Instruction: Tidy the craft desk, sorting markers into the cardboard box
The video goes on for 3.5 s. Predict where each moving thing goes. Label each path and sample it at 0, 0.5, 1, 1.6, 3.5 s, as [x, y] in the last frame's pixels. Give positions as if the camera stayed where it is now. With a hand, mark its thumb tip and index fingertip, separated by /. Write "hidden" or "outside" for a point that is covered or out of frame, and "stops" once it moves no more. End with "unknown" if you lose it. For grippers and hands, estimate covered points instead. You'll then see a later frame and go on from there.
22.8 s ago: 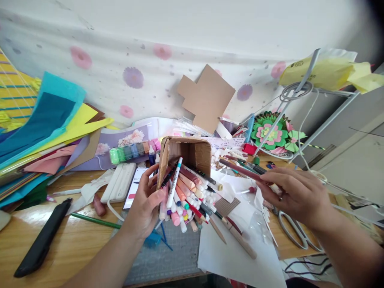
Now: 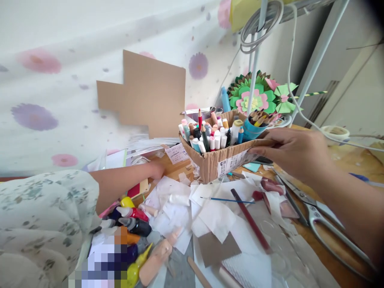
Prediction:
cardboard box of markers: [223, 149] [221, 146] [172, 167] [154, 174] [155, 174]
right hand: [249, 145]/[257, 146] [249, 143]/[256, 144] [194, 159]/[204, 161] [168, 172]/[175, 168] [208, 135]/[212, 134]

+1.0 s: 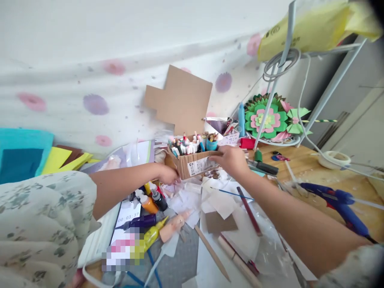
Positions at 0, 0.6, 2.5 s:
cardboard box of markers: [193, 158] [175, 163] [175, 163]
left hand: [178, 187]/[179, 184] [166, 167]/[164, 168] [197, 235]/[204, 225]
right hand: [211, 156]/[219, 159] [185, 164]/[191, 162] [226, 139]/[228, 138]

